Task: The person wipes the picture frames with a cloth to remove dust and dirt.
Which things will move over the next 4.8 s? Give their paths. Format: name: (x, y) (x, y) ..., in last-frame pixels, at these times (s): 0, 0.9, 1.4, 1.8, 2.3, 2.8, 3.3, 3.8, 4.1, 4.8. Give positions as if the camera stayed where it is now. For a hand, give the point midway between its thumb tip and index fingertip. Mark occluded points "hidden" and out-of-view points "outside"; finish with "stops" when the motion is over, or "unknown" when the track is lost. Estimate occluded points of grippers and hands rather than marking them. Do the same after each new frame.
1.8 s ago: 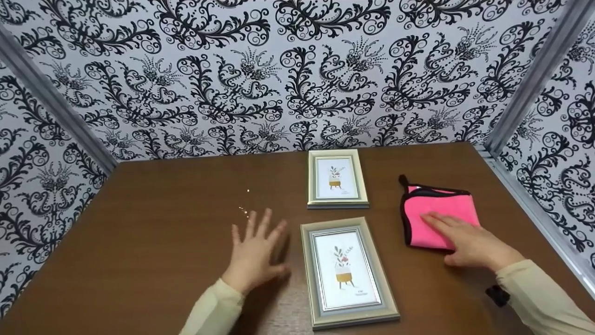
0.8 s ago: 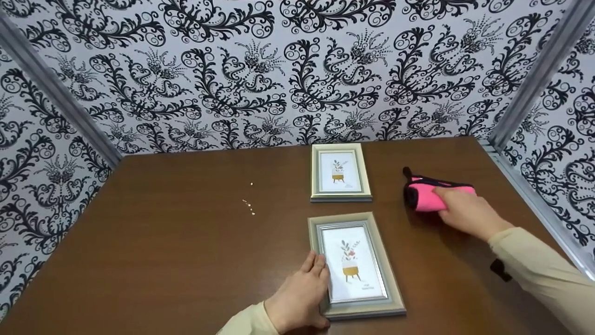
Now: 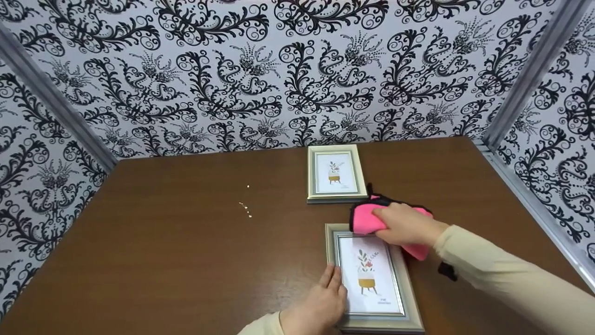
pink cloth with black trim: (390, 221) (367, 221) (381, 220) (360, 220) (371, 218) (393, 224) (348, 227) (369, 234) (395, 227) (356, 229)
right hand: (378, 232) (356, 229) (374, 231) (347, 233) (366, 229) (383, 233) (341, 240) (368, 246) (391, 236) (359, 242)

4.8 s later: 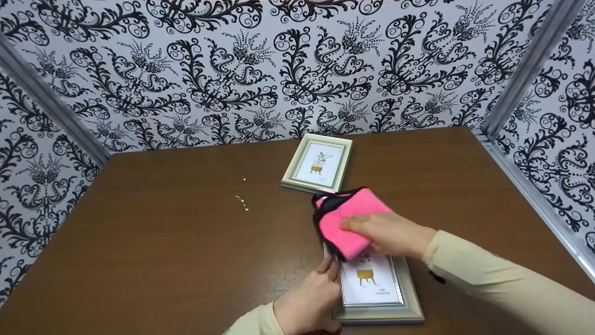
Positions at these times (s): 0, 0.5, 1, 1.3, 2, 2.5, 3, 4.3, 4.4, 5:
pink cloth with black trim: (354, 221) (383, 213) (388, 242) (397, 271) (380, 213) (388, 250) (401, 272) (386, 214) (389, 221) (407, 277)
larger picture frame: (370, 266) (361, 262) (360, 261) (359, 260) stops
left hand: (341, 311) (332, 298) (329, 303) (329, 303) (328, 301) (326, 304) (326, 303) (327, 299) stops
right hand: (358, 234) (387, 223) (397, 257) (403, 295) (386, 226) (399, 269) (407, 294) (384, 212) (384, 218) (402, 277)

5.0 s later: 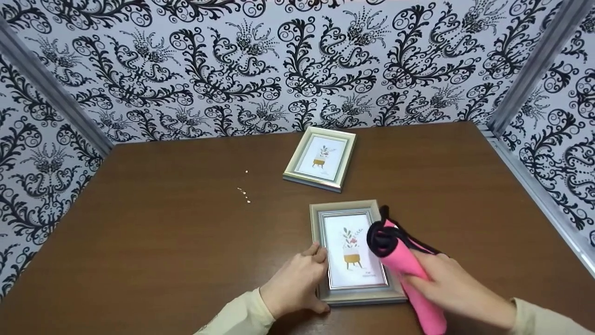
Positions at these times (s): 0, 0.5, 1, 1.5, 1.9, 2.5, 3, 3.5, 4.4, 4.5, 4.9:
pink cloth with black trim: (407, 272) (386, 214) (377, 204) (355, 212) (335, 217) (371, 217) (360, 219) (342, 225) (382, 223) (381, 222) (344, 227)
left hand: (327, 291) (327, 289) (329, 288) (327, 296) (324, 301) (326, 301) (325, 301) (327, 304) (333, 296) (335, 299) (344, 299)
right hand: (402, 271) (381, 216) (367, 219) (345, 230) (333, 234) (371, 240) (353, 244) (342, 248) (377, 242) (374, 240) (339, 249)

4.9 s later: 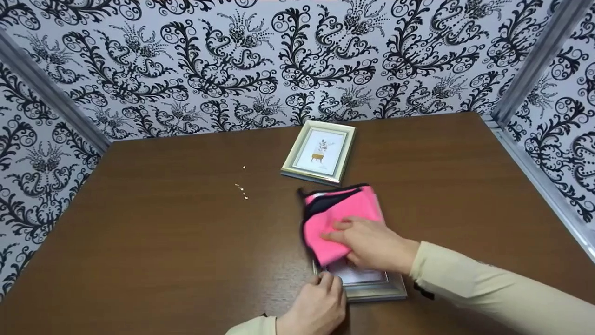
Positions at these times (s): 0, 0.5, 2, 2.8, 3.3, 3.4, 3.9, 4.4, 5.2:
pink cloth with black trim: (342, 223) (354, 226) (371, 242) (391, 234) (390, 234) (390, 234) (367, 241) (360, 256) (359, 258)
left hand: (343, 296) (341, 300) (341, 298) (331, 270) (315, 201) (317, 201) stops
right hand: (337, 246) (362, 249) (379, 265) (392, 257) (390, 258) (390, 258) (366, 268) (368, 279) (357, 282)

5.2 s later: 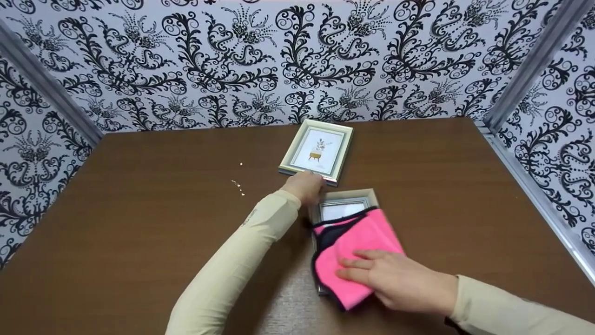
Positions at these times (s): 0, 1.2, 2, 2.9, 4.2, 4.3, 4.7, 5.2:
pink cloth with black trim: (356, 256) (353, 270) (363, 274) (349, 275) (351, 269) (347, 265) (336, 233) (333, 227)
right hand: (354, 279) (359, 294) (361, 308) (365, 310) (345, 286) (341, 280) (327, 248) (324, 241)

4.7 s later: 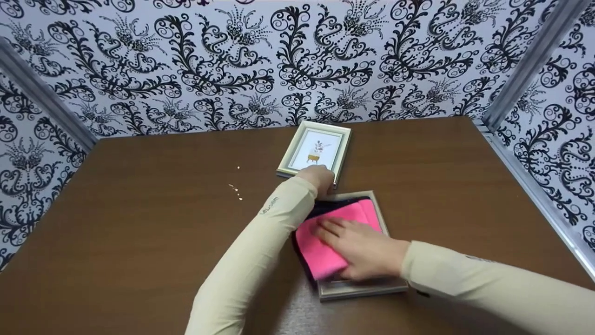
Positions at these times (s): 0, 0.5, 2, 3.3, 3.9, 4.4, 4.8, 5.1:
pink cloth with black trim: (336, 237) (333, 231) (337, 270) (323, 230) (335, 275) (325, 229) (335, 268) (338, 275)
right hand: (327, 253) (324, 245) (326, 285) (309, 252) (323, 305) (313, 249) (325, 298) (336, 309)

